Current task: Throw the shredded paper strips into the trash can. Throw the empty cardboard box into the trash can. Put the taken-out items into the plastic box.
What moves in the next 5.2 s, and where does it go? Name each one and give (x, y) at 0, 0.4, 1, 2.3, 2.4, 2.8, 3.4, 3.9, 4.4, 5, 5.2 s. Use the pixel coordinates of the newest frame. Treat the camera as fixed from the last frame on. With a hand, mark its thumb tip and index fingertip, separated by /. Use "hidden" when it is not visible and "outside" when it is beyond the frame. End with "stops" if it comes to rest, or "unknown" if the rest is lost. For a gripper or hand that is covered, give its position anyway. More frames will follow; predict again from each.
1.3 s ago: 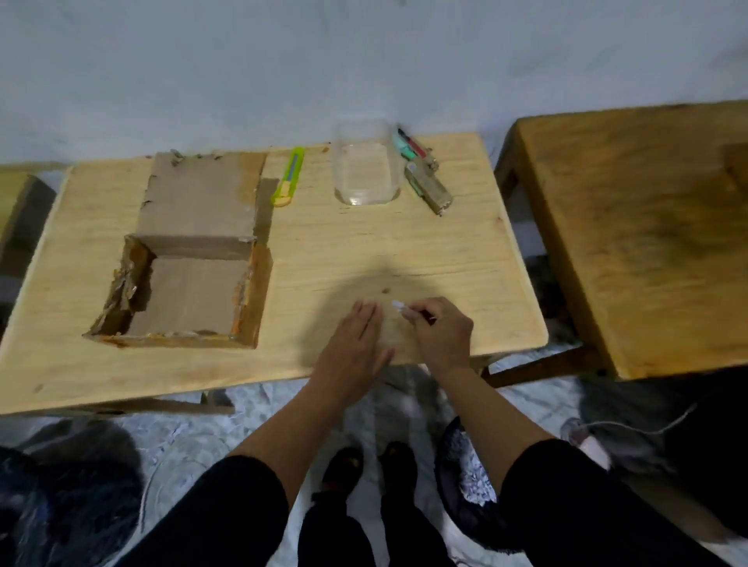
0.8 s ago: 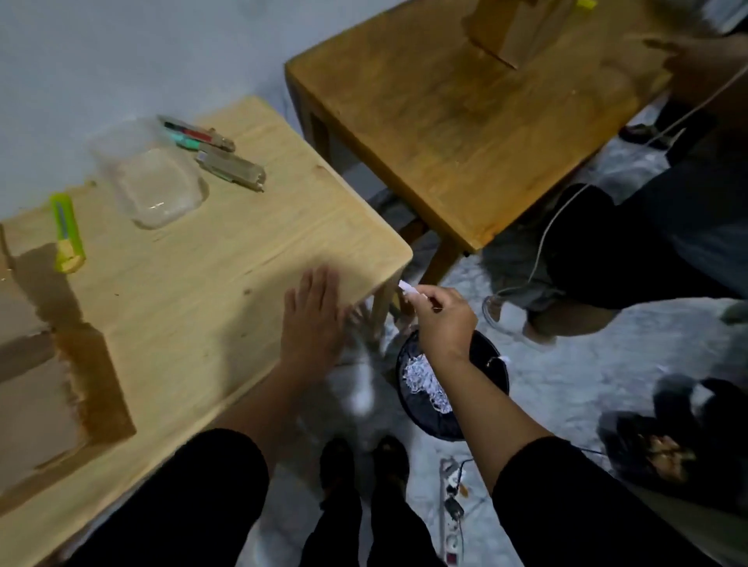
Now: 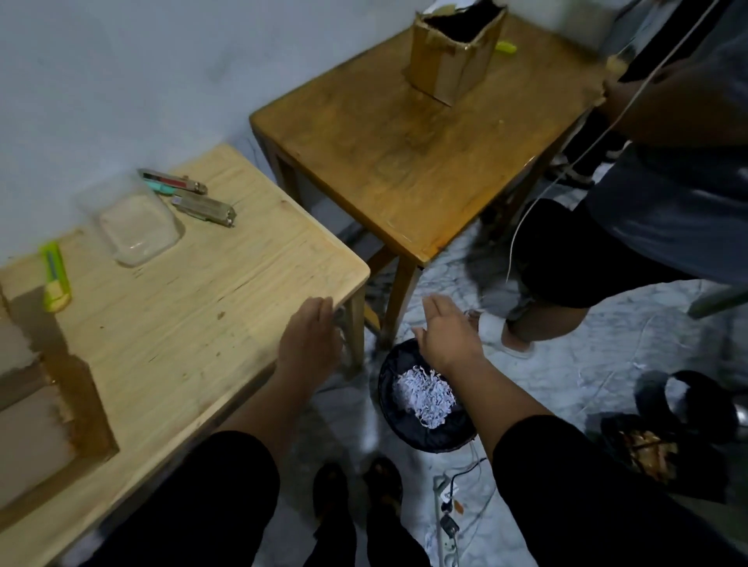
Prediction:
shallow empty cardboard box with lid: (33, 412) (33, 412) (33, 412) (195, 226) (274, 212) (473, 272) (456, 353) (425, 392) (425, 392) (425, 392) hidden
left hand: (333, 334)/(328, 319) (293, 260)/(270, 234) outside (88, 371)/(27, 314) (177, 348)/(127, 286) (418, 363)/(394, 297) (469, 367)/(461, 322) (486, 277)/(467, 239) (370, 149)/(332, 96) (113, 222)/(53, 197) (112, 245)/(58, 232)
right hand: (414, 318)/(428, 286) (337, 245)/(350, 198) (3, 412)/(26, 326) (166, 362)/(212, 273) (249, 349)/(302, 270) (479, 393)/(537, 343) (509, 392)/(539, 357) (524, 297)/(552, 257) (427, 146)/(457, 78) (189, 212)/(201, 152) (199, 231)/(204, 178)

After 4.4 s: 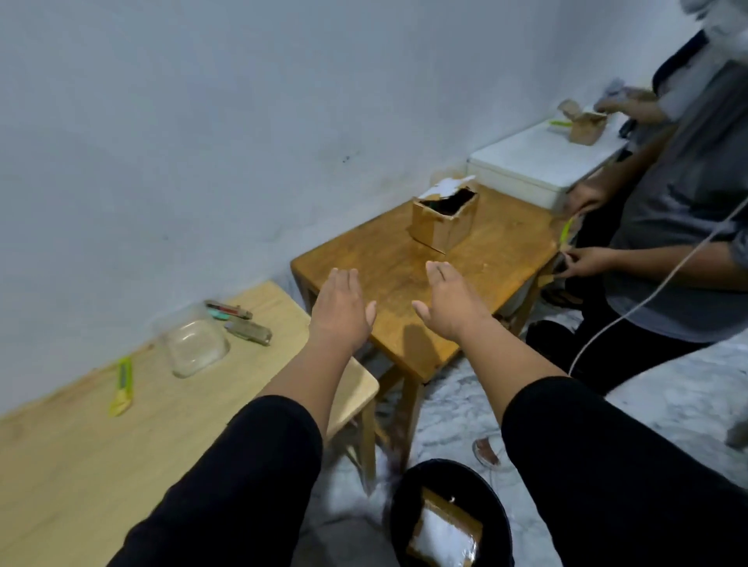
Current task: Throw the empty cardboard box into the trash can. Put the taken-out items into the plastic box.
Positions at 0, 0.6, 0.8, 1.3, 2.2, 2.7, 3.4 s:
bunch of pens and stationery items: (238, 323) (238, 323) (238, 323) (238, 323) (245, 316) (196, 307) (194, 334)
left hand: (375, 297)/(351, 265) (191, 343)/(155, 325) (181, 360)/(145, 349) (196, 350)/(147, 348) (196, 351)/(155, 343) (197, 349)/(150, 345) (181, 358)/(157, 351)
right hand: (413, 296)/(431, 255) (245, 337)/(259, 295) (246, 350)/(256, 310) (236, 336)/(246, 297) (241, 321)/(248, 301) (186, 318)/(201, 305) (204, 318)/(206, 318)

